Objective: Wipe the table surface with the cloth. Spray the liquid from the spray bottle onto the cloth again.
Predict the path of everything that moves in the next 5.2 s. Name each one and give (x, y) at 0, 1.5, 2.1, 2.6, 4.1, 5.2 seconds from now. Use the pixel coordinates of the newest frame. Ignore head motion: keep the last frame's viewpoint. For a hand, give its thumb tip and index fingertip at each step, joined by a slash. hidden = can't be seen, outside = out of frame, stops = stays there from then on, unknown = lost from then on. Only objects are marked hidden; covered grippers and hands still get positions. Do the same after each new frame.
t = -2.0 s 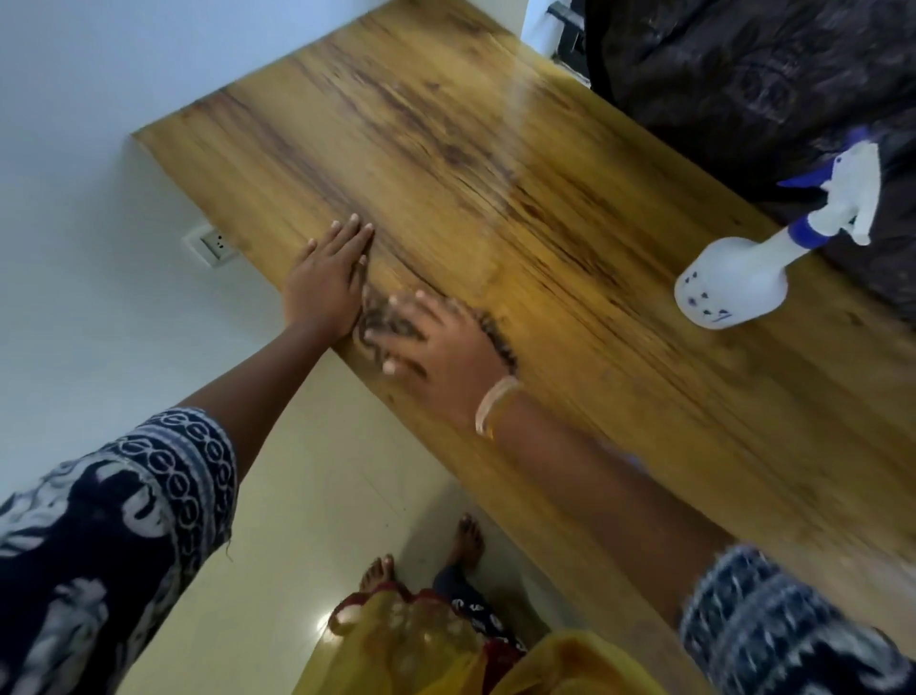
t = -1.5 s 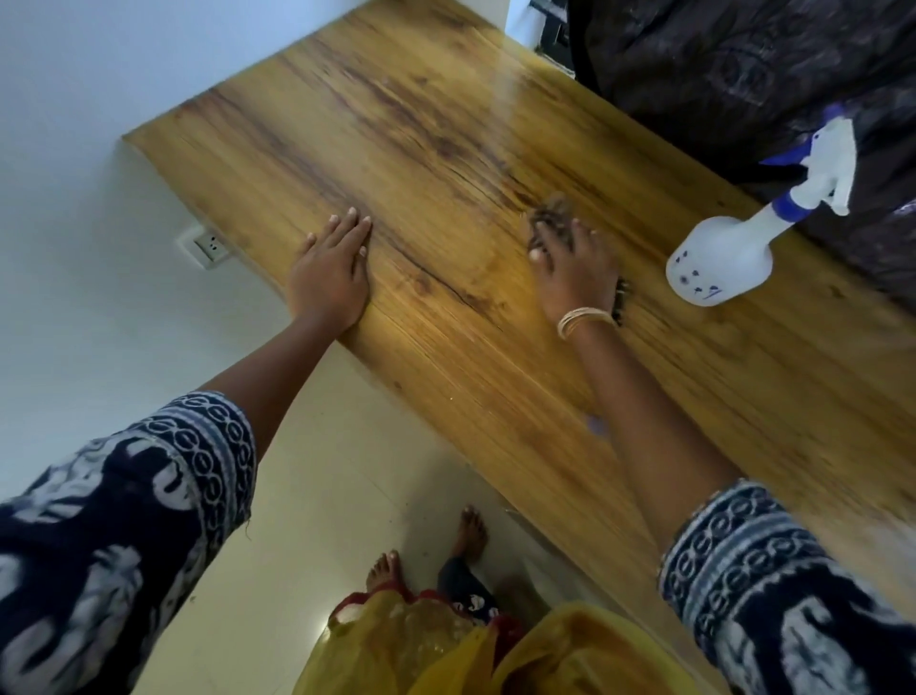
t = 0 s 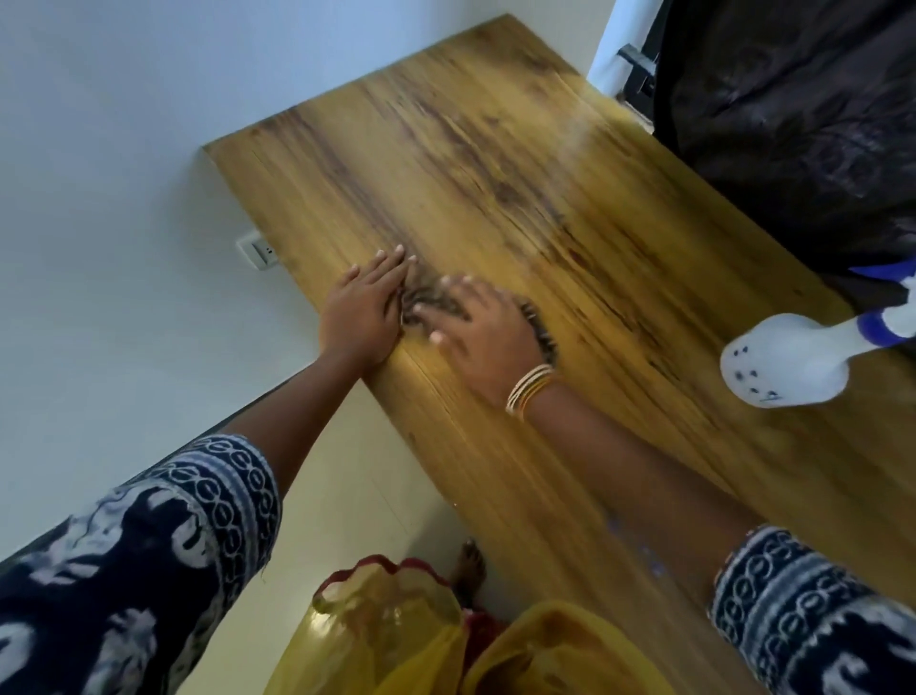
brown and black striped cloth: (465, 312) (679, 176) (549, 280) (585, 332) outside (898, 444)
white spray bottle with blue trigger: (819, 348) (819, 348) (819, 348) (819, 348) (773, 386) (655, 388)
left hand: (397, 288)/(408, 254) (397, 283)/(408, 253) (397, 287)/(408, 255) (436, 303)/(436, 264) outside (790, 408)/(776, 421)
right hand: (443, 333)/(429, 307) (658, 181)/(668, 162) (525, 292)/(526, 266) (599, 342)/(603, 317) outside outside/(906, 395)

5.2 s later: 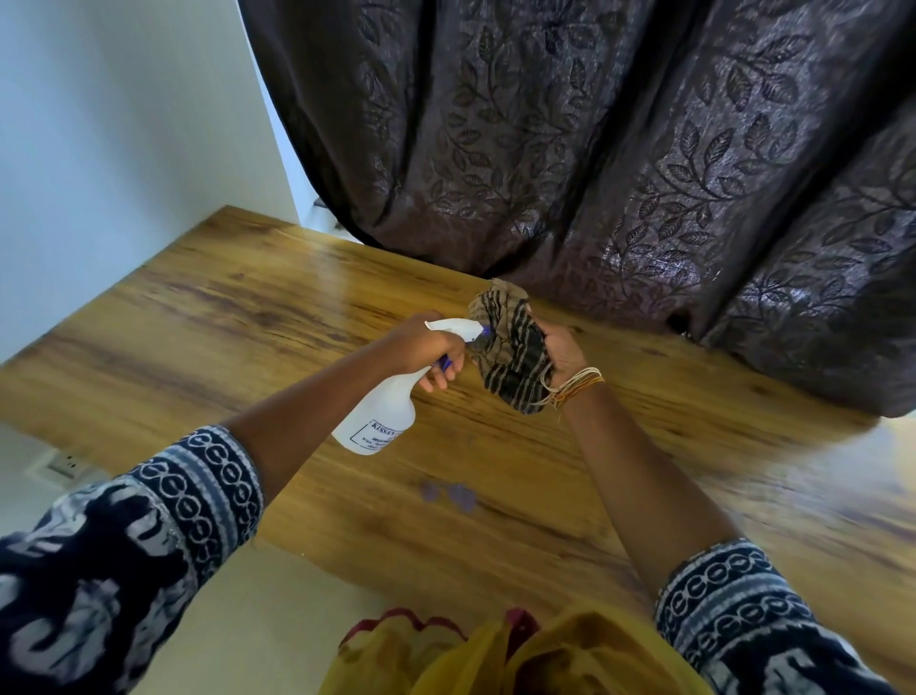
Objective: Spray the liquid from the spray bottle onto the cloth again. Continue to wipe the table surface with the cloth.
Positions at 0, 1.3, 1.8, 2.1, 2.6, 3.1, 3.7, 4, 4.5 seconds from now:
brown and black striped cloth: (511, 348) (461, 319) (428, 311) (419, 328) (476, 328) (488, 369) (406, 447) (517, 323) (403, 521)
white spray bottle with blue trigger: (396, 390) (347, 324) (295, 290) (300, 298) stops
left hand: (453, 358)/(454, 369) (362, 267)/(375, 268) (301, 225)/(309, 223) (321, 275)/(287, 240) (338, 403)/(336, 368) (342, 435)/(345, 403) (339, 440)/(344, 409) (336, 440)/(340, 411) (337, 449)/(341, 418)
right hand: (517, 309)/(486, 322) (469, 283)/(436, 294) (434, 275)/(407, 291) (424, 292)/(399, 309) (477, 290)/(456, 300) (475, 380)/(471, 356) (413, 476)/(390, 457) (511, 336)/(507, 314) (411, 566)/(376, 541)

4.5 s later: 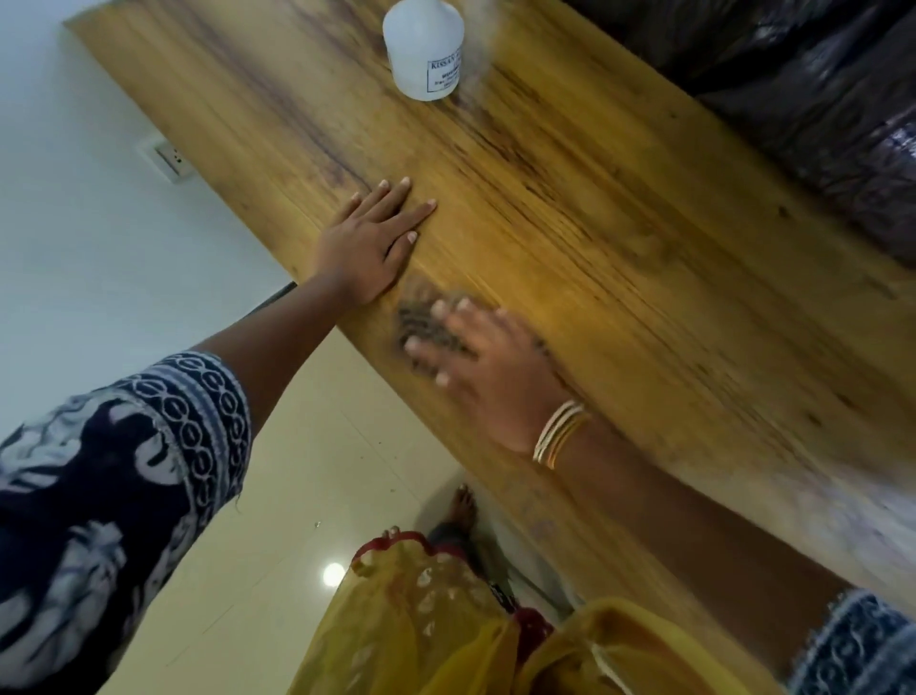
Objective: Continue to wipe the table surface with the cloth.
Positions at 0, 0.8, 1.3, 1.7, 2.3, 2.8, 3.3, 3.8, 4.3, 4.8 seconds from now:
brown and black striped cloth: (451, 337) (413, 357) (689, 218) (432, 379) (729, 162) (652, 146) (513, 335) (833, 267) (536, 452) (802, 283)
left hand: (409, 231)/(427, 198) (407, 244)/(422, 212) (408, 243)/(423, 211) (412, 245)/(424, 210) (492, 258)/(499, 204) (490, 253)/(499, 201) (488, 247)/(498, 204) (542, 328)/(556, 286) (537, 321)/(556, 288) (537, 319)/(554, 287)
right hand: (441, 384)/(414, 343) (412, 402)/(384, 366) (645, 235)/(662, 203) (448, 412)/(416, 380) (687, 180)/(702, 154) (649, 172)/(655, 137) (504, 392)/(488, 348) (803, 264)/(839, 250) (547, 494)/(531, 447) (782, 297)/(805, 273)

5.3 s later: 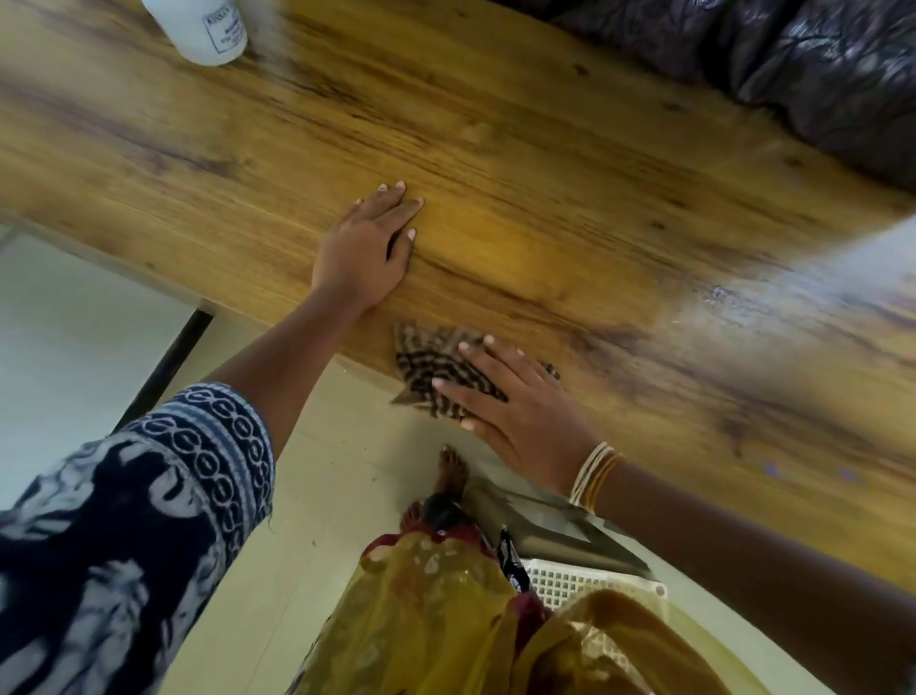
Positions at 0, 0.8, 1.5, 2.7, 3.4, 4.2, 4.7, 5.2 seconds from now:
brown and black striped cloth: (458, 373) (426, 363) (472, 265) (583, 39) (625, 58) (640, 165) (530, 383) (669, 200)
left hand: (406, 230)/(412, 197) (405, 231)/(418, 202) (437, 171)/(446, 147) (439, 143)/(450, 113) (441, 141)/(452, 115) (481, 234)/(487, 196) stops
right hand: (473, 413)/(448, 376) (449, 404)/(418, 374) (483, 297)/(459, 272) (571, 59)/(571, 37) (617, 79)/(621, 53) (638, 183)/(637, 153) (551, 427)/(523, 392) (645, 234)/(648, 201)

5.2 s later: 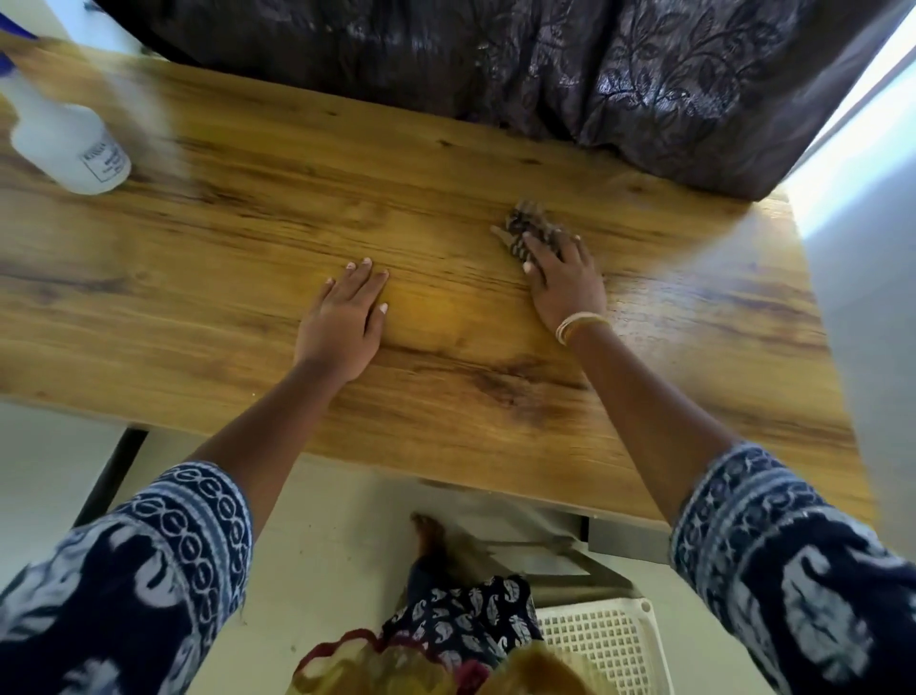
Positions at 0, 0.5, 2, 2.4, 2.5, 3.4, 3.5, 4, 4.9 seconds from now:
brown and black striped cloth: (537, 241) (467, 359) (585, 186) (691, 196) (758, 208) (777, 237) (766, 235) (732, 198) (783, 302)
left hand: (377, 304)/(376, 269) (436, 282)/(445, 251) (507, 202)/(506, 186) (566, 197)/(569, 174) (569, 197)/(573, 172) (562, 196)/(564, 170) (562, 196)/(564, 171) (561, 195)/(565, 168) (483, 263)/(475, 233)
right hand: (524, 273)/(522, 245) (488, 376)/(460, 355) (562, 198)/(565, 192) (691, 198)/(696, 184) (746, 215)/(755, 203) (754, 244)/(776, 233) (737, 231)/(763, 223) (727, 209)/(734, 190) (751, 301)/(777, 293)

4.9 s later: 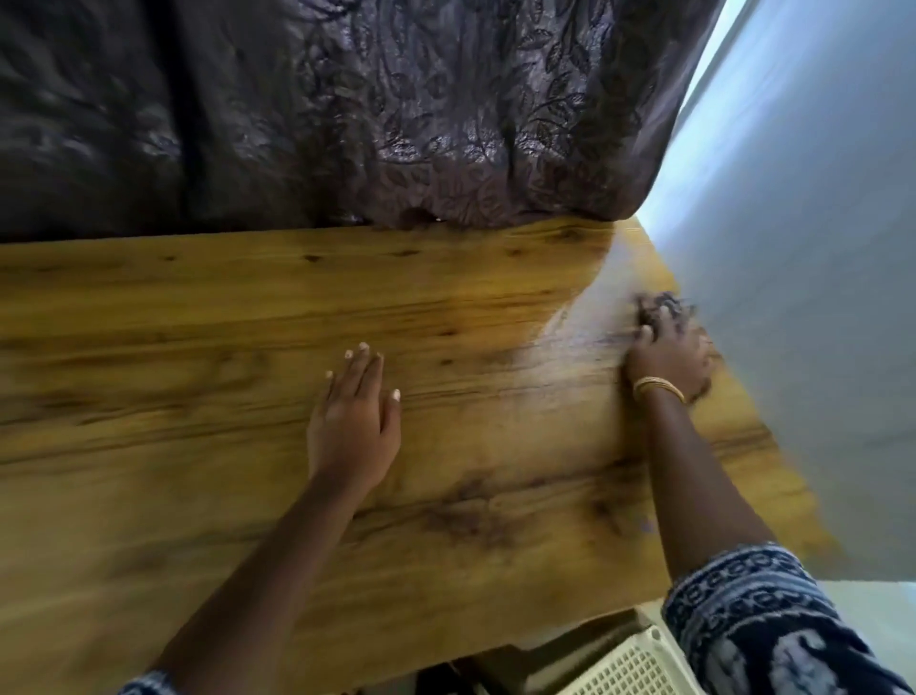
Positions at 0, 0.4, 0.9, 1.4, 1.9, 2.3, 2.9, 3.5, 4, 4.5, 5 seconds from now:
brown and black striped cloth: (668, 325) (384, 309) (619, 280) (374, 291) (604, 255) (402, 351) (638, 351) (571, 350) (536, 366) (552, 385) (740, 446)
left hand: (392, 392)/(372, 357) (373, 427)/(347, 387) (376, 426)/(344, 383) (376, 425)/(346, 384) (377, 425)/(345, 381) (375, 427)/(347, 384) (372, 434)/(353, 393) (402, 525)/(375, 472) stops
right hand: (644, 333)/(660, 316) (377, 342)/(369, 311) (596, 291)/(611, 274) (378, 310)/(363, 287) (580, 266)/(597, 249) (421, 371)/(410, 338) (593, 356)/(614, 336) (584, 378)/(585, 351) (519, 390)/(521, 355) (566, 417)/(562, 384) (719, 464)/(736, 438)

